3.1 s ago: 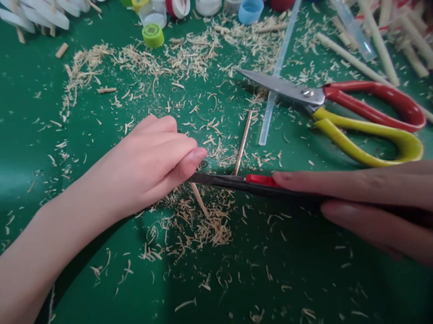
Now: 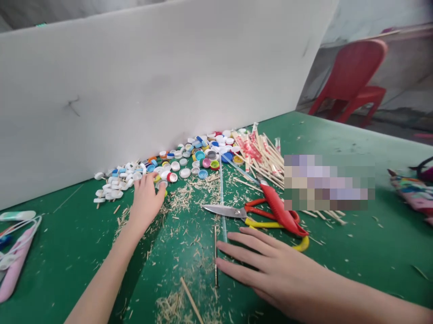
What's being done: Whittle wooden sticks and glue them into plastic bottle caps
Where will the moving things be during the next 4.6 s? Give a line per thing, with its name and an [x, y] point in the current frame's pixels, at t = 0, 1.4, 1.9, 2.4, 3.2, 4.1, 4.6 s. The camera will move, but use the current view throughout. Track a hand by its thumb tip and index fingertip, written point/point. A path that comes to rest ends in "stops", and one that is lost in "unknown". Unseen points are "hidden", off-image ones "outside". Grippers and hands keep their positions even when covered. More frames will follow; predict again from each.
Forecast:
long metal nail: [216, 256] [231, 256] [264, 258] [264, 245] hidden [202, 282] hidden
white bottle cap: hidden hidden [207, 185] [207, 270] [196, 289] [202, 297] [201, 304]
left hand: [162, 182]/[159, 175] [187, 156]/[188, 156] [200, 179]/[198, 193] [205, 254]/[195, 270] [187, 247]/[184, 259] [210, 290]/[200, 287] [208, 278]/[210, 275]
right hand: [259, 275]/[216, 267] [257, 293]/[243, 297] [264, 245]/[262, 269] [258, 240]/[266, 261] [192, 242]/[207, 263] [203, 263]/[202, 293] [192, 261]/[175, 274]

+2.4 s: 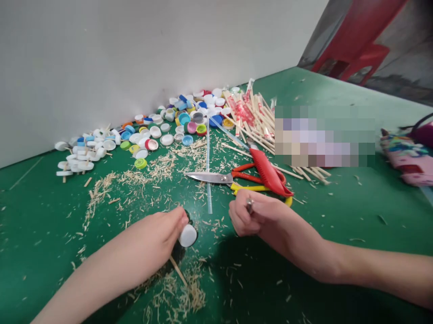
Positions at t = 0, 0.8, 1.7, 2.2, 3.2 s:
long metal nail: [250, 207] hidden [180, 248] hidden hidden
white bottle cap: [187, 236] [172, 257] [179, 264] [178, 270] [182, 256]
left hand: [188, 219]/[179, 234] [167, 215]/[165, 226] [190, 254]/[181, 250] [188, 243]/[192, 239] [184, 227]/[199, 216]
right hand: [245, 202]/[251, 222] [168, 210]/[186, 231] [176, 234]/[176, 263] [164, 231]/[142, 247] [89, 281]/[142, 252]

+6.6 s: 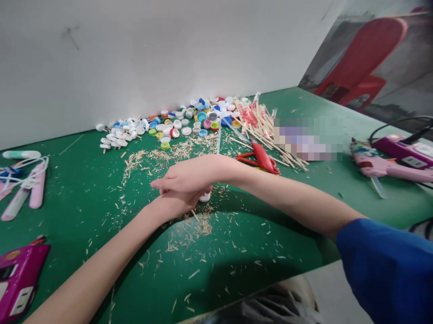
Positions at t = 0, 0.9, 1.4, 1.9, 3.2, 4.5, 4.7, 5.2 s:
short whittled wooden stick: [195, 215] [195, 215] [195, 215] [195, 215] hidden [195, 183] [197, 187] [197, 180]
long metal nail: hidden hidden [225, 195] [224, 179] [241, 173] [241, 173] [241, 173] hidden
white bottle cap: [205, 196] [200, 187] [207, 206] [153, 159] [179, 167] [187, 183] [191, 187] [187, 178]
left hand: [198, 189]/[206, 182] [209, 191]/[204, 184] [213, 201]/[202, 206] [155, 149]/[158, 156] [176, 158]/[181, 163] [190, 189]/[189, 179] [195, 193]/[194, 183] [192, 185]/[188, 172]
right hand: [150, 189]/[170, 202] [205, 169]/[213, 178] [227, 200]/[233, 205] [231, 178]/[238, 185] [205, 200]/[199, 206] [212, 184]/[200, 186] [210, 187]/[200, 191] [203, 184]/[206, 184]

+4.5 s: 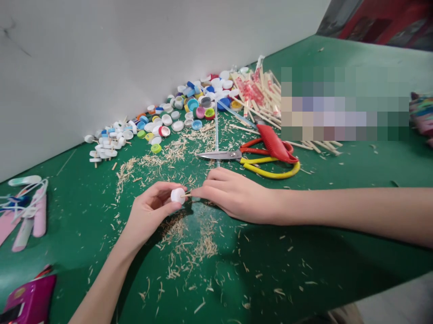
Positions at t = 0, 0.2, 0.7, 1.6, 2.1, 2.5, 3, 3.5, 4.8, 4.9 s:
white bottle cap: [178, 196] [184, 200] [178, 191] [184, 195] [184, 197] [184, 199] [186, 198] [187, 196] [186, 200] [185, 200]
left hand: [183, 203]/[180, 191] [189, 207]/[187, 195] [185, 198]/[179, 182] [190, 203]/[184, 189] [186, 204]/[188, 190] [187, 205]/[188, 190] [190, 203]/[190, 190] [194, 204]/[194, 190] [191, 209]/[192, 186] [190, 210]/[192, 185]
right hand: [207, 195]/[195, 197] [205, 200]/[196, 202] [197, 195]/[204, 190] [203, 195]/[209, 199] [206, 193]/[205, 196] [210, 194]/[206, 199] [210, 193]/[205, 198] [205, 195]/[198, 198] [181, 205]/[189, 198] [179, 205]/[188, 198]

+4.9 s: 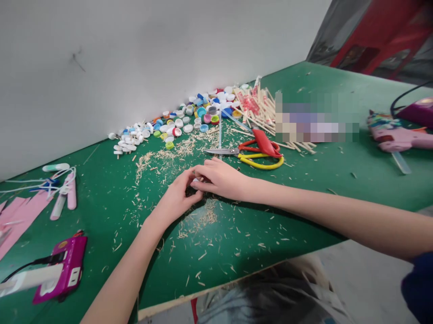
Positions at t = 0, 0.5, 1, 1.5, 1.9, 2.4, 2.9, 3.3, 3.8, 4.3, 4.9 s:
short whittled wooden stick: hidden hidden [201, 175] [201, 173] [192, 170] [191, 167] [190, 168] [192, 169] [194, 172] [182, 167] [179, 164]
red utility knife: [262, 141] [262, 141] [262, 141] [262, 141] [262, 141] [262, 139] [261, 135] [283, 139] [278, 141] stops
white bottle cap: [196, 182] hidden hidden hidden [189, 177] [186, 177] [187, 176] [187, 179] [189, 180] [177, 174] [174, 173]
red and yellow scissors: [242, 153] [242, 153] [242, 153] [242, 153] [242, 153] [242, 153] [242, 153] [242, 153] [236, 150] [239, 144] [221, 173]
left hand: [199, 190]/[201, 172] [199, 185]/[200, 172] [200, 186]/[199, 176] [201, 186]/[199, 179] [195, 180]/[191, 172] [193, 177]/[189, 175] [194, 177]/[188, 172] [195, 179]/[189, 176] [195, 180]/[191, 176] [182, 172]/[181, 172] [178, 169]/[179, 171]
right hand: [192, 184]/[198, 182] [191, 179]/[197, 179] [193, 180]/[198, 180] [193, 181]/[198, 180] [197, 175]/[198, 175] [241, 148]/[240, 147] [249, 157]/[246, 155] [262, 154]/[258, 149] [240, 154]/[239, 145] [232, 160]/[232, 157] [221, 197]/[228, 181]

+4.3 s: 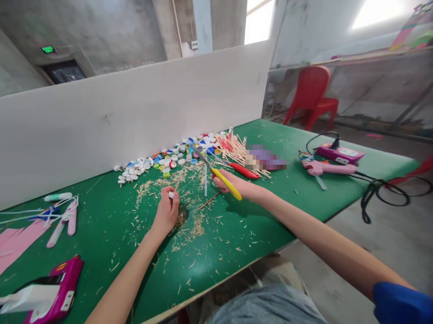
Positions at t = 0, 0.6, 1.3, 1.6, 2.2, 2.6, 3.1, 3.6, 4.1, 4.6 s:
red and yellow scissors: [214, 171] [204, 191] [201, 193] [201, 195] [200, 196] [199, 196] [195, 203] stops
left hand: [176, 192]/[174, 193] [173, 189]/[173, 192] [178, 192]/[176, 190] [177, 192]/[176, 194] [181, 197]/[180, 199] [173, 198]/[169, 184] [189, 204]/[175, 203] [190, 201]/[177, 201] [190, 199]/[177, 201] [190, 197]/[177, 198]
right hand: [210, 181]/[211, 180] [204, 209]/[210, 199] [201, 210]/[207, 201] [197, 207]/[211, 205] [194, 209]/[208, 207] [200, 205]/[208, 193] [197, 214]/[203, 198] [196, 216]/[204, 200] stops

